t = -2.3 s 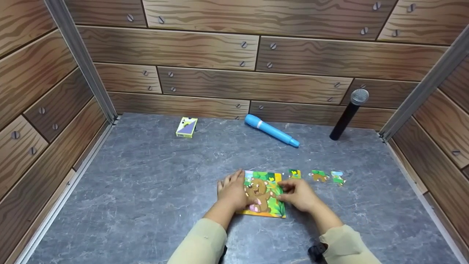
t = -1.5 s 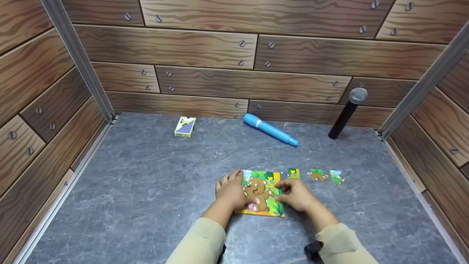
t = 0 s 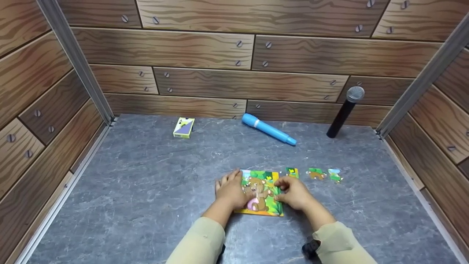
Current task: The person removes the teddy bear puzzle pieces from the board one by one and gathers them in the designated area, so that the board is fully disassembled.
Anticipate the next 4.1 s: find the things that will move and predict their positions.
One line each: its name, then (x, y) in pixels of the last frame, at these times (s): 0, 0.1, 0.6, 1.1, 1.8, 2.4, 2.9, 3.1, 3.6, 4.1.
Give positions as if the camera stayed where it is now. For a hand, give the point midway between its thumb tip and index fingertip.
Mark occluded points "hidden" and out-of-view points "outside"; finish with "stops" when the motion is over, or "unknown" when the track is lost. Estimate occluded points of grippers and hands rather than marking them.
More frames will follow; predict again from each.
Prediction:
green puzzle piece with bear paw: (270, 191) (270, 191) (270, 191) (270, 190) (271, 190) (271, 189) (271, 189) (275, 188) (294, 181) (320, 175)
right hand: (281, 194) (281, 194) (280, 194) (281, 194) (281, 194) (283, 194) (285, 191) (287, 189) (305, 183) (332, 178)

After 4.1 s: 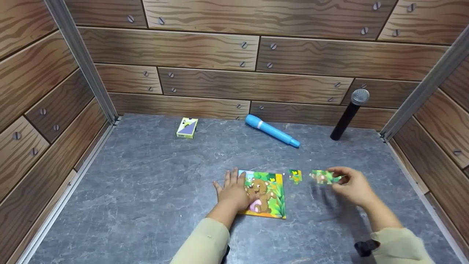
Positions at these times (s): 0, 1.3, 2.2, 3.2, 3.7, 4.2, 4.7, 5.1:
green puzzle piece with bear paw: (324, 177) (362, 180) stops
right hand: (335, 181) (373, 183) (373, 184) (372, 183) (372, 183) (371, 179) (351, 170) (323, 167)

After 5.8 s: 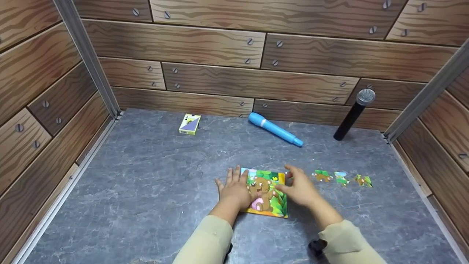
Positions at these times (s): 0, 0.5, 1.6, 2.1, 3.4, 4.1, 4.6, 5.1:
brown puzzle piece with bear body: (264, 192) (264, 192) (263, 191) (263, 192) (262, 190) (262, 190) (268, 189) (277, 189)
left hand: (261, 183) (260, 183) (264, 188) (265, 195) stops
right hand: (286, 178) (273, 188) (272, 193) (272, 193) (273, 192) (274, 191) (280, 190) (288, 190)

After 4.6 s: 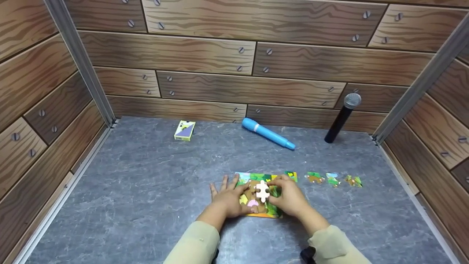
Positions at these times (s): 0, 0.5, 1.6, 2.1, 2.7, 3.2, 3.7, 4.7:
brown puzzle piece with bear body: (262, 191) (271, 192) (291, 196) (295, 197) stops
right hand: (274, 193) (282, 192) (301, 196) (305, 198) stops

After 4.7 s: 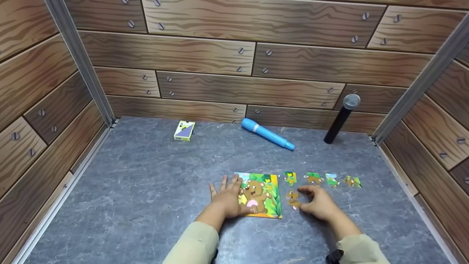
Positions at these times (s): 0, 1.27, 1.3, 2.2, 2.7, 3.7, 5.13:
right hand: (304, 200) (277, 186) (276, 187) (256, 192) (254, 194) (255, 194) (261, 192)

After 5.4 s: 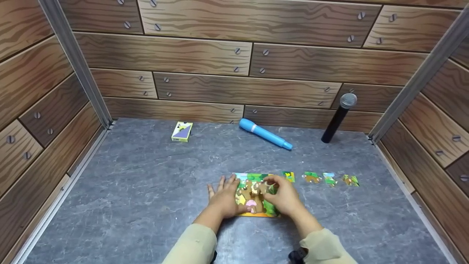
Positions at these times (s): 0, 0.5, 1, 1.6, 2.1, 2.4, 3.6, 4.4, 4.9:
puzzle piece with bear arm and yellow patch: (259, 188) (280, 182) (302, 180) (318, 184) (321, 193) (319, 196) (316, 200) stops
right hand: (270, 190) (291, 186) (312, 183) (329, 187) (330, 196) (329, 198) (324, 202) stops

